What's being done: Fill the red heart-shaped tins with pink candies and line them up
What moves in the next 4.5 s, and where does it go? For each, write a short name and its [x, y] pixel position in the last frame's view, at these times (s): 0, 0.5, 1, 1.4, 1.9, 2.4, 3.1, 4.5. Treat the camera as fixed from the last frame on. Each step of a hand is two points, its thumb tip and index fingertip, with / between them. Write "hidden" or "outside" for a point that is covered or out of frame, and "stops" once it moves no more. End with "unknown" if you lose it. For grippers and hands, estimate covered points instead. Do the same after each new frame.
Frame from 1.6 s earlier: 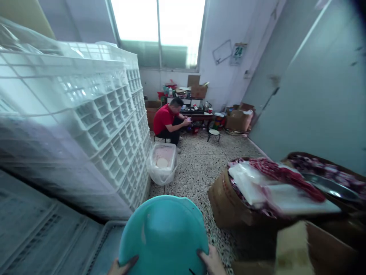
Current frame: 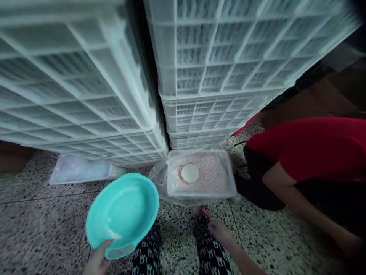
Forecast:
round yellow scoop bowl: [190, 173] [190, 173] [199, 173] [203, 172] [188, 180] [188, 177] [153, 183] [200, 176]
scoopful of pink candies: hidden hidden hidden hidden [186, 180] [189, 175] [153, 182] [148, 191]
right hand: [209, 231]/[207, 236] [198, 175]/[200, 174] [208, 176]/[207, 168] [207, 179]/[209, 171] [194, 182]/[193, 179] [196, 182]/[194, 179] [161, 186]/[159, 180] [210, 179]/[213, 171]

